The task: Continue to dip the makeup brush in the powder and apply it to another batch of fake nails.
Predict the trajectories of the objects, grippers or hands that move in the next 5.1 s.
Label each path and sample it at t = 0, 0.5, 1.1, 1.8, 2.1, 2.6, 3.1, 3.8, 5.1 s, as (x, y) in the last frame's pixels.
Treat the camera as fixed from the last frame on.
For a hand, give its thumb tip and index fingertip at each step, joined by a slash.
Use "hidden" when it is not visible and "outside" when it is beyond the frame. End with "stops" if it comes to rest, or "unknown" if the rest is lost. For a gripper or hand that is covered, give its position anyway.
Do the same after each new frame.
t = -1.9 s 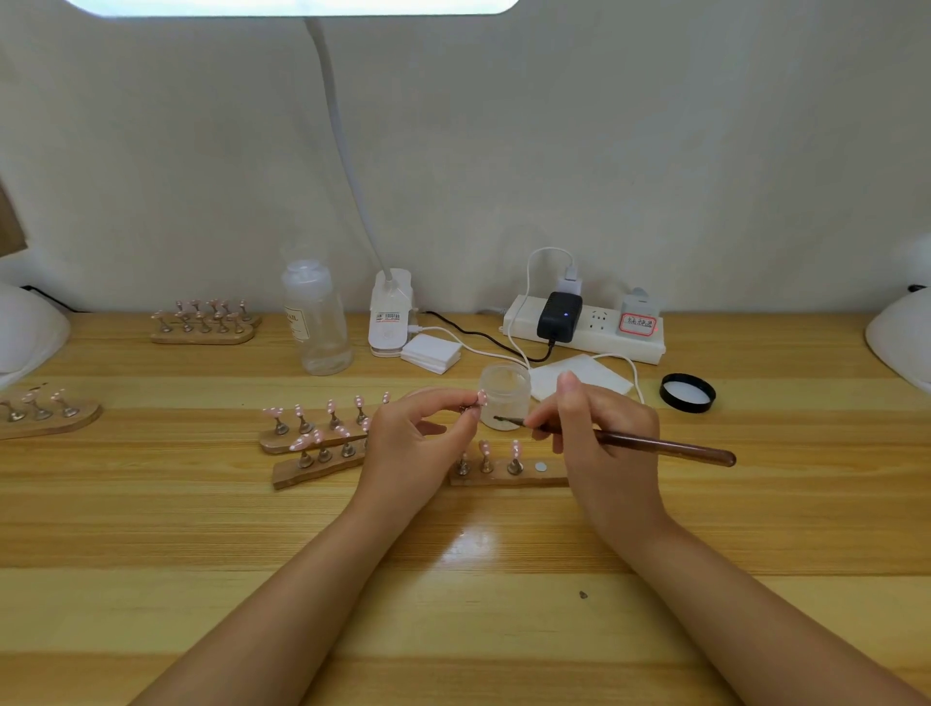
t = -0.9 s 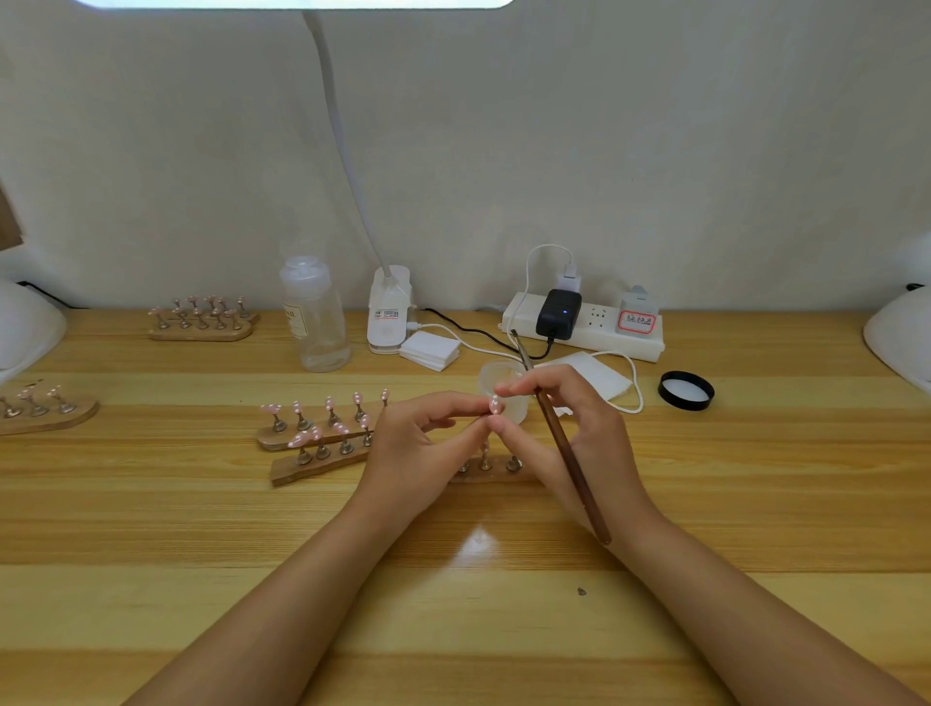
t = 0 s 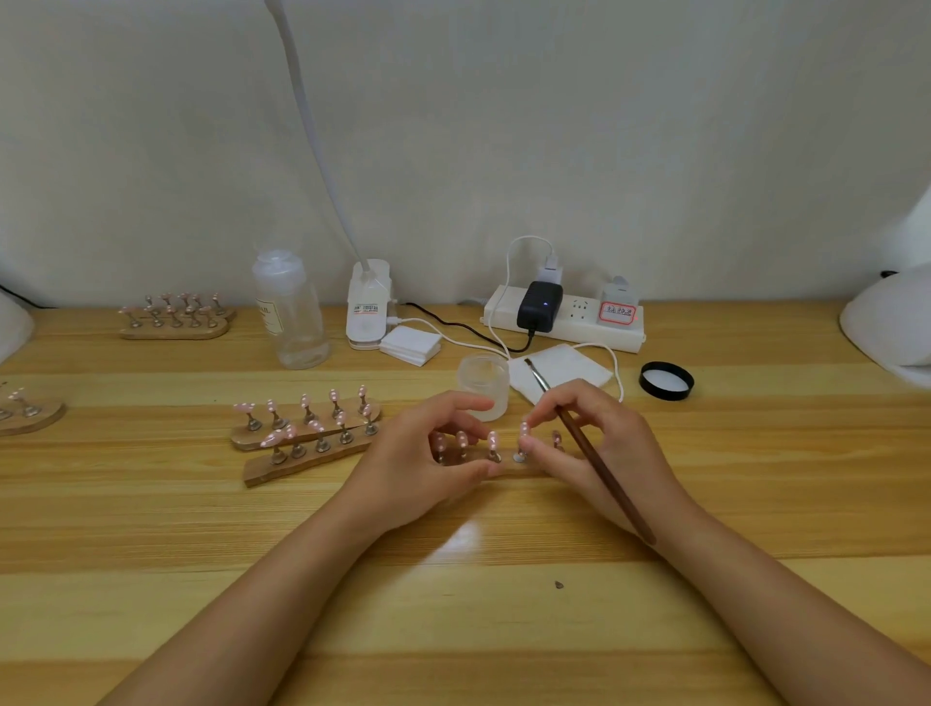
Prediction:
brown-handled makeup brush: (589, 453) (592, 452) (619, 450) (584, 452) (563, 466) (617, 373) (509, 333) (579, 307) (596, 409)
pink fake nail on metal peg: (557, 441) (557, 441) (555, 447) (523, 421) (503, 432) (470, 401) (462, 395) stops
left hand: (501, 470)/(500, 398) (499, 467)/(499, 405) (497, 467)/(496, 400) (517, 449)/(514, 409) (500, 444)/(509, 425) (474, 416)/(480, 390) (469, 409)/(476, 388) (468, 409)/(476, 390) (462, 406)/(473, 380)
right hand: (516, 442)/(524, 421) (519, 450)/(528, 424) (546, 446)/(557, 430) (508, 428)/(526, 411) (492, 442)/(503, 419) (552, 323)/(519, 344) (453, 336)/(490, 352) (531, 289)/(553, 318) (539, 341)/(497, 399)

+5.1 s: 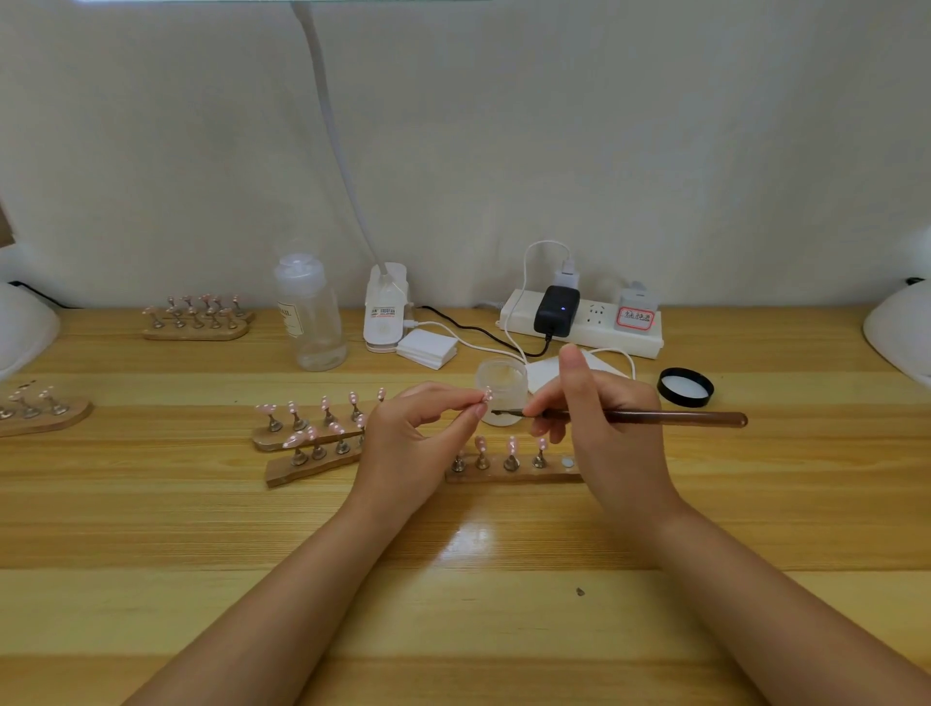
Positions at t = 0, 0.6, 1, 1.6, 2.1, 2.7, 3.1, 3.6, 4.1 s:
brown-handled makeup brush: (621, 416) (621, 419) (603, 425) (599, 421) (630, 416) (611, 441) (603, 437) (608, 436) (611, 445)
right hand: (563, 347)/(520, 405) (557, 348)/(521, 410) (542, 359)/(507, 401) (541, 361)/(505, 394) (579, 348)/(538, 398) (559, 371)/(515, 421) (553, 369)/(510, 413) (558, 371)/(513, 418) (565, 373)/(518, 425)

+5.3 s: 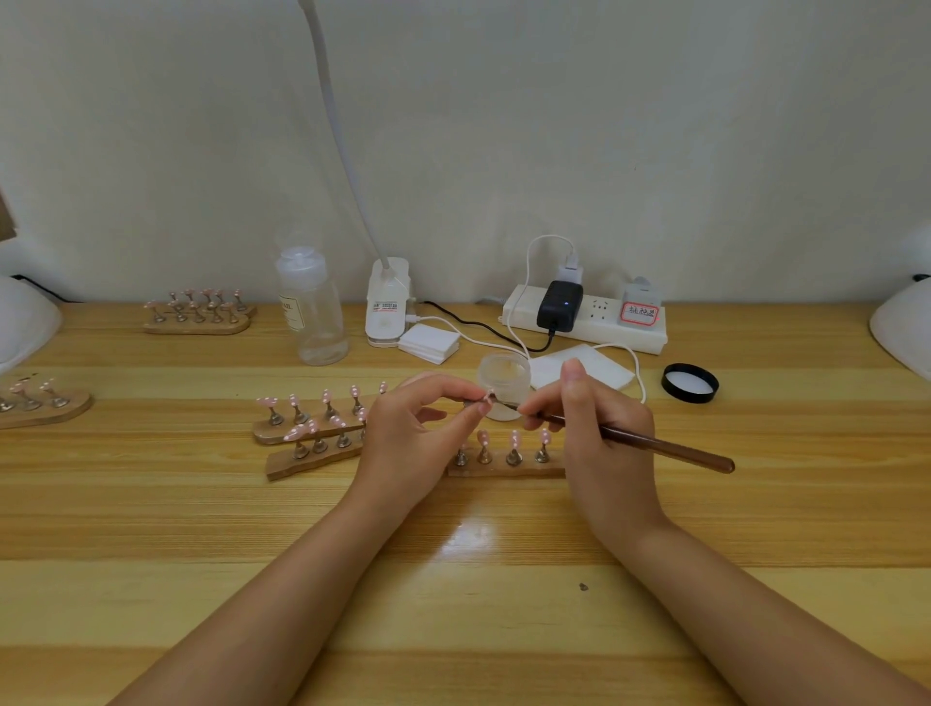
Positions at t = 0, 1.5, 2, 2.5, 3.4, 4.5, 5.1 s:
right hand: (570, 364)/(518, 410) (577, 366)/(526, 399) (561, 364)/(515, 400) (555, 360)/(511, 393) (577, 356)/(528, 403) stops

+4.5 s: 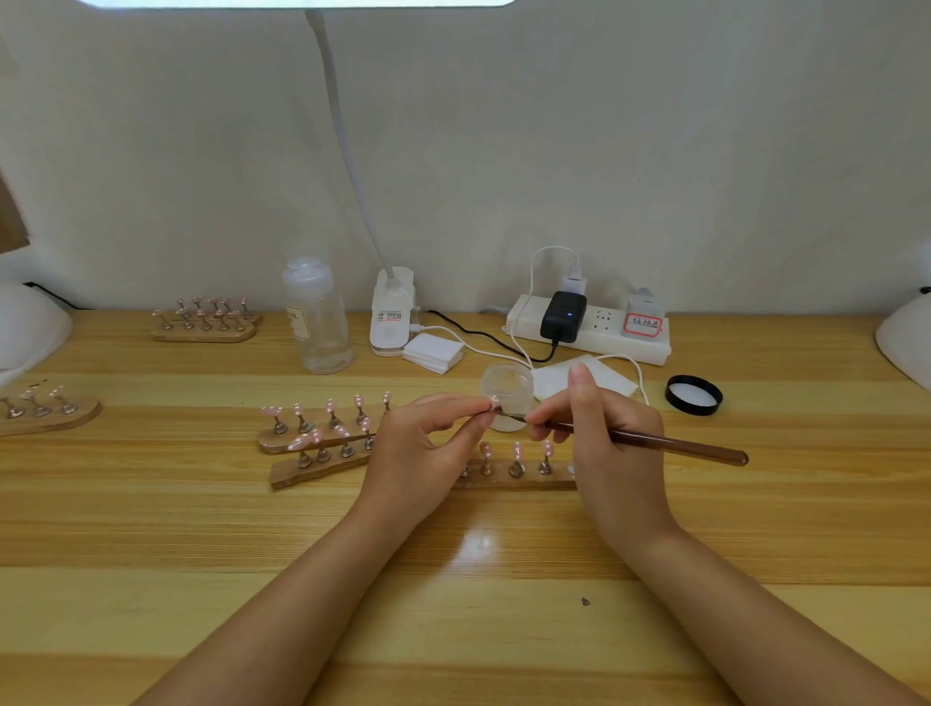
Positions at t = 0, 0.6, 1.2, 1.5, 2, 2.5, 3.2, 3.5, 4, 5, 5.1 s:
brown-handled makeup brush: (623, 437) (622, 434) (613, 448) (609, 459) (602, 463) (639, 445) (571, 448) (580, 440) (669, 460) (656, 444) (636, 454)
pink fake nail on metal peg: (545, 459) (545, 459) (545, 459) (545, 459) (545, 459) (545, 459) (545, 459) (545, 459) (545, 459) (556, 457) (552, 439)
pink fake nail on metal peg: (495, 405) (493, 404) (487, 409) (489, 409) (488, 406) (486, 397) (504, 414) (513, 405) (587, 435) (577, 452) (573, 433)
wooden fake nail holder: (518, 477) (518, 477) (518, 477) (518, 477) (518, 477) (518, 477) (518, 477) (518, 477) (523, 478) (524, 473) (520, 457)
left hand: (491, 417)/(499, 389) (490, 418)/(500, 386) (487, 417)/(495, 397) (486, 416)/(499, 399) (485, 415)/(497, 394) (486, 408)/(497, 387) (503, 427)/(513, 388) (516, 439)/(518, 394) (531, 480)/(533, 401) (519, 479)/(530, 408) (518, 465)/(520, 398)
right hand: (573, 371)/(525, 417) (575, 367)/(524, 414) (568, 373)/(522, 410) (552, 387)/(514, 435) (543, 389)/(507, 428) (606, 368)/(540, 409) (498, 422)/(502, 394) (507, 406)/(511, 387) (580, 432)/(588, 412) (619, 424)/(616, 404) (612, 445)/(600, 420)

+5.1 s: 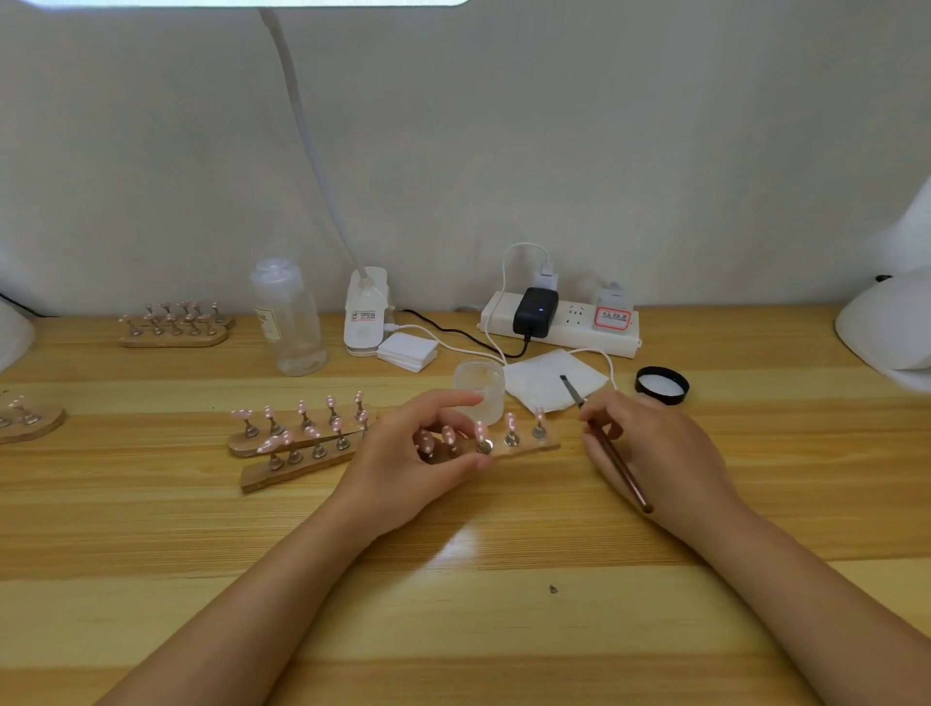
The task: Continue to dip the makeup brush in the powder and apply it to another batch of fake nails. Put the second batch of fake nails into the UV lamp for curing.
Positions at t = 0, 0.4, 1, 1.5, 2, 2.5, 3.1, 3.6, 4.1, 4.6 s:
brown-handled makeup brush: (605, 444) (585, 457) (575, 436) stops
pink fake nail on metal peg: (512, 431) (507, 413) (596, 378) (850, 323) outside outside outside outside outside outside
pink fake nail on metal peg: (540, 425) (533, 404) (605, 373) (820, 316) outside outside outside outside outside outside
wooden fake nail holder: (487, 450) (485, 434) (552, 406) (779, 358) (907, 349) outside (930, 375) outside outside (928, 375)
left hand: (488, 459)/(487, 392) (489, 448)/(478, 377) (551, 422)/(543, 341) (796, 358)/(761, 306) (915, 355)/(869, 318) outside/(915, 318) (928, 384)/(911, 335) outside/(925, 340) outside outside/(918, 335)
right hand: (581, 436)/(569, 412) (573, 431)/(533, 405) (641, 371)/(617, 390) (842, 340)/(795, 361) outside outside outside outside outside outside

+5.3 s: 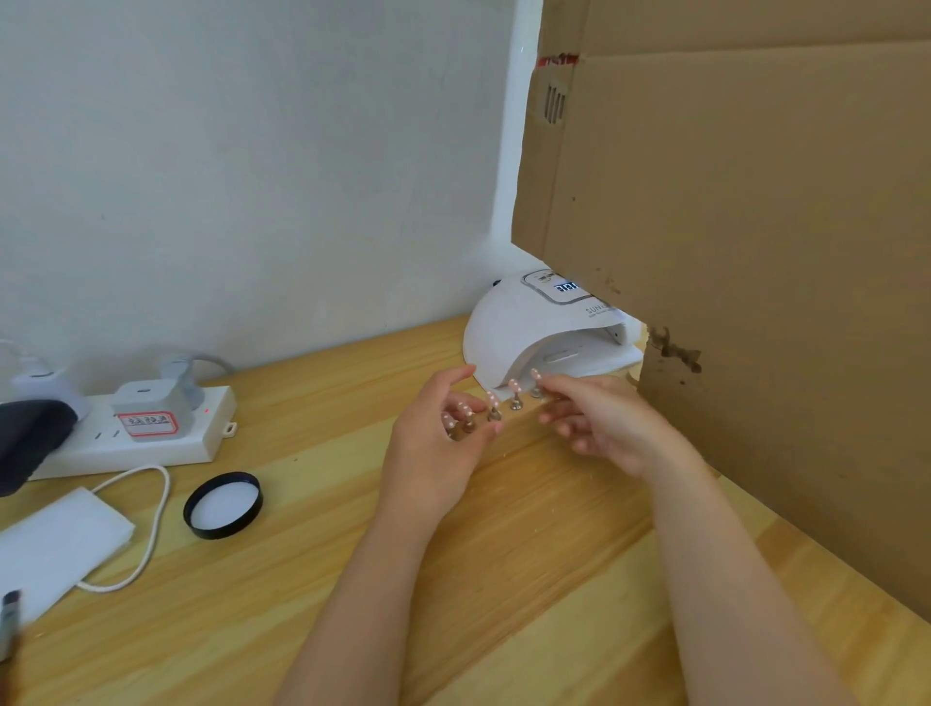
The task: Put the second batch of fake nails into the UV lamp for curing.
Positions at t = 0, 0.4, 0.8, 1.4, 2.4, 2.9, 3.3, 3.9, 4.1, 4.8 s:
pink fake nail on metal peg: (515, 396) (543, 397) (572, 400) (599, 378) hidden hidden hidden hidden hidden hidden
pink fake nail on metal peg: (537, 384) (569, 390) (599, 401) (619, 387) (567, 353) stops
wooden fake nail holder: (499, 416) (519, 417) (551, 418) (584, 382) (561, 362) stops
left hand: (503, 421)/(486, 366) (524, 424)/(491, 350) (492, 402)/(458, 347) (469, 414)/(477, 375) (470, 408)/(487, 380) (523, 291)/(558, 265) (528, 287)/(553, 269) (484, 249)/(517, 216) (80, 457)/(155, 456) outside
right hand: (530, 381)/(532, 400) (566, 396)/(566, 406) (592, 410)/(590, 416) (617, 404)/(614, 405) (601, 368)/(576, 362) (544, 388)/(534, 407) (535, 390)/(535, 411) (517, 379)/(512, 402) (458, 369)/(455, 393) (9, 685)/outside

